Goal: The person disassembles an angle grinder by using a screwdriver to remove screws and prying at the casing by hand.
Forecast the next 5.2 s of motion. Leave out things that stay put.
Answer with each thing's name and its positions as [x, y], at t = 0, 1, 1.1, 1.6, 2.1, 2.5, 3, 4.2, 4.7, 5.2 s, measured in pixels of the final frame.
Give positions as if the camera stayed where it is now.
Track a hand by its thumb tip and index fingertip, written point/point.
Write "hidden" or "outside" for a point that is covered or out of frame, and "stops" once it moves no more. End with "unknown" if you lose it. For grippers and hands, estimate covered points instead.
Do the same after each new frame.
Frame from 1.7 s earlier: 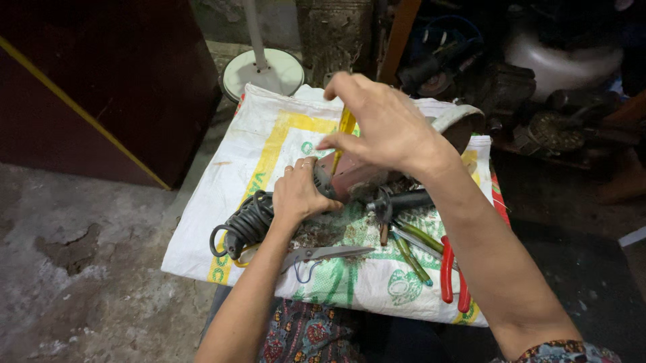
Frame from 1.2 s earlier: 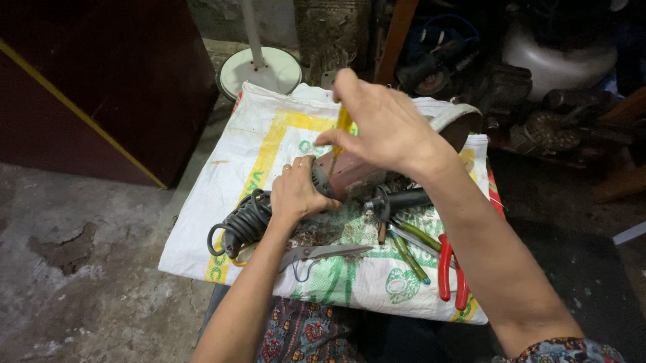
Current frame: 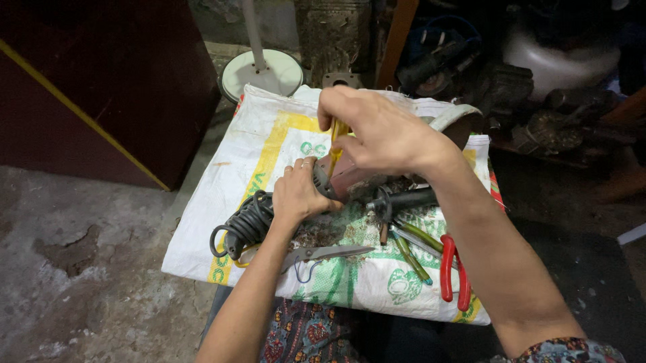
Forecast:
yellow-handled screwdriver: [338, 133] [340, 134] [340, 133] [342, 134] [340, 133] [334, 150] [345, 135] [345, 137] [356, 138] [361, 141]
right hand: [337, 142]/[331, 119] [319, 121]/[339, 100] [318, 124]/[338, 102] [319, 125]/[341, 103] [316, 125]/[337, 103] [310, 125]/[346, 102] [323, 133]/[355, 103] [328, 133]/[347, 114] [351, 134]/[353, 117] [347, 134]/[371, 109]

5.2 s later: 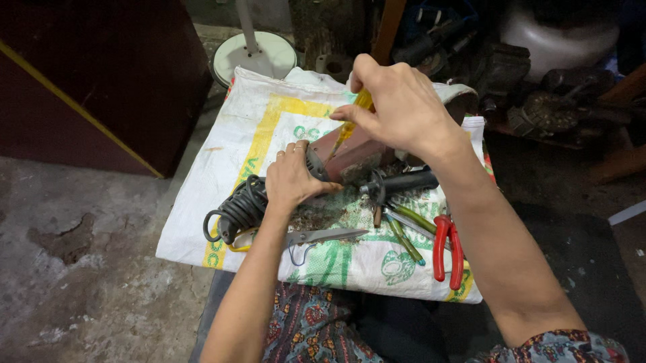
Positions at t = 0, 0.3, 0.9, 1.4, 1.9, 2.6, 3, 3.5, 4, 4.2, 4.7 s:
yellow-handled screwdriver: [351, 121] [329, 124] [325, 117] [297, 113] [343, 110] [326, 107] [337, 110] [328, 108] [333, 111] [335, 115] [325, 108]
red and grey angle grinder: [349, 154] [337, 168] [343, 155] [348, 141] [367, 138] [366, 135] [367, 136] stops
left hand: [340, 193]/[304, 147] [339, 192]/[303, 148] [332, 192]/[298, 147] [308, 194]/[287, 155] [337, 84]/[351, 67] [344, 93]/[333, 74] [346, 93]/[339, 76] [340, 82]/[331, 67] [346, 91]/[349, 76] [352, 102]/[346, 91] [362, 101]/[308, 100]
right hand: [337, 115]/[361, 87] [327, 141]/[323, 116] [317, 122]/[322, 96] [289, 153]/[293, 155] [316, 148]/[325, 153] [317, 166]/[321, 161] [320, 169]/[322, 160] [321, 170]/[322, 166] [322, 171]/[322, 165] stops

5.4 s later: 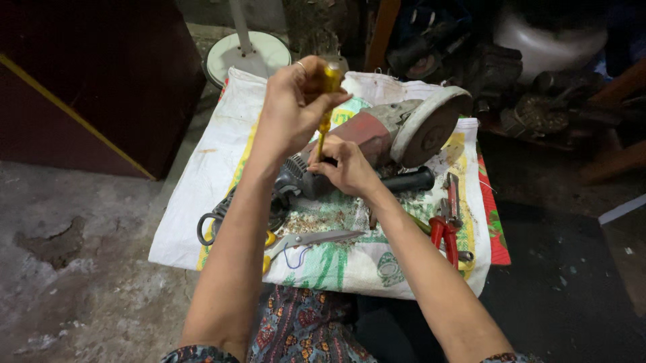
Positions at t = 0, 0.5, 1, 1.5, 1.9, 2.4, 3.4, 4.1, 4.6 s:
yellow-handled screwdriver: [327, 111] [326, 102] [328, 104] [326, 109] [329, 107] [313, 111] [321, 108] [324, 111] [323, 115]
red and grey angle grinder: [359, 137] [358, 138] [344, 154] stops
left hand: [342, 94]/[337, 81] [356, 103]/[320, 83] [343, 104]/[325, 73] [332, 103]/[325, 69] [331, 114]/[328, 106] [338, 117]/[322, 102] [338, 128]/[323, 119] [346, 124]/[329, 97] [329, 128]/[337, 121]
right hand: [312, 169]/[316, 162] [312, 170]/[312, 166] [339, 117]/[332, 86] [317, 86]/[340, 81] [328, 93]/[315, 69] [301, 80]/[325, 74] [311, 100]/[326, 80] [312, 86]/[341, 70] [322, 106]/[317, 92]

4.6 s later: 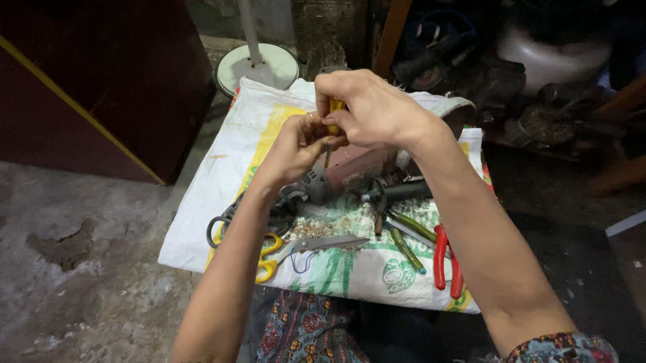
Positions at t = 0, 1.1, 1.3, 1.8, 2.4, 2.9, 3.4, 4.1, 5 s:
yellow-handled screwdriver: [333, 125] [346, 116] [344, 120] [354, 124] [346, 119] [349, 137] [332, 142] [318, 102] [310, 108]
red and grey angle grinder: [351, 165] [351, 165] [351, 165] [351, 165] [351, 165] [351, 165] [354, 169] [369, 150] [355, 155]
small rusty brown strip: [378, 225] [378, 225] [378, 225] [378, 225] [378, 225] [378, 225] [378, 225] hidden [384, 212]
left hand: [338, 138]/[346, 131] [336, 142]/[340, 130] [345, 144]/[334, 128] [347, 147]/[348, 140] [336, 145]/[336, 147] [348, 158]/[329, 160] [334, 151]/[338, 157] [322, 128]/[331, 145] [317, 127]/[321, 150]
right hand: [333, 117]/[328, 103] [339, 96]/[331, 94] [351, 79]/[339, 98] [368, 64]/[358, 89] [351, 69]/[343, 67] [353, 83]/[347, 83] [318, 86]/[311, 91] [357, 173]/[373, 167] [401, 195]/[403, 174]

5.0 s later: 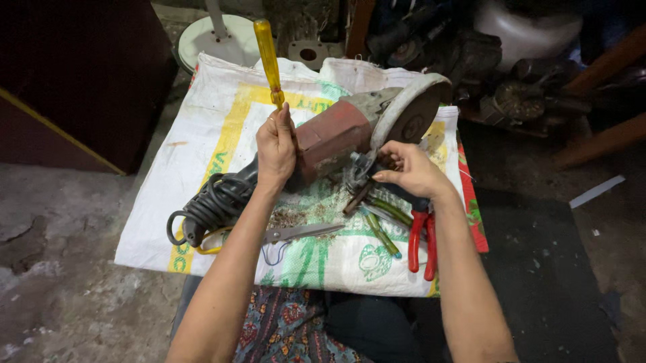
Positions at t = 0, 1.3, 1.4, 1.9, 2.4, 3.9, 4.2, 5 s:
yellow-handled screwdriver: [276, 89] [258, 97] [260, 97] [262, 98] [270, 105] [269, 104] stops
red and grey angle grinder: [323, 140] [328, 116] [317, 129] [328, 118] [318, 137] [314, 134] [309, 137] [304, 134]
small rusty brown strip: [358, 198] [292, 128] [297, 126] [323, 114] [350, 103] [335, 112] [331, 108] [328, 130]
left hand: [284, 111]/[290, 135] [269, 113]/[284, 129] [271, 113]/[285, 129] [273, 116]/[285, 133] [277, 121]/[282, 139] [276, 118]/[279, 138] [274, 119]/[279, 140] [274, 119]/[275, 135]
right hand: [376, 179]/[378, 158] [315, 150]/[310, 135] [329, 134]/[326, 127] [323, 149]/[318, 135] [345, 119]/[346, 124] [335, 137]/[328, 124] [331, 138]/[323, 120] [320, 127]/[319, 123]

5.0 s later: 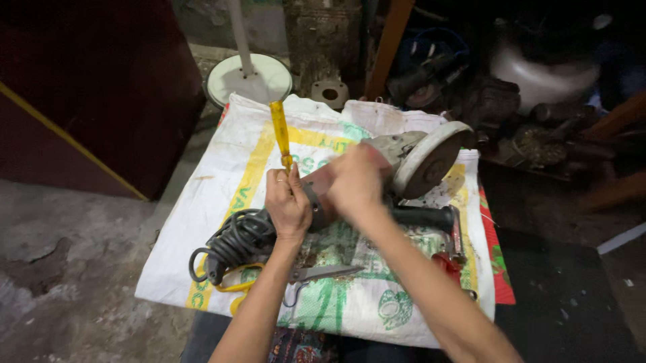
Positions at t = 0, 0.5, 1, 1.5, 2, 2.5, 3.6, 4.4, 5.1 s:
red and grey angle grinder: [324, 186] [335, 181] [333, 184] [331, 183] [334, 184] [335, 181] [341, 177] [337, 179] [335, 179]
small rusty brown strip: [345, 178] [343, 191] [351, 177] [345, 170] [362, 167] [373, 172] hidden hidden hidden
right hand: [337, 175]/[335, 171] [350, 200]/[348, 178] [357, 190]/[355, 182] [344, 177]/[347, 161] [365, 180]/[359, 164] [361, 193]/[356, 175] [334, 218]/[330, 191] [371, 176]/[372, 165] [363, 185]/[364, 176]

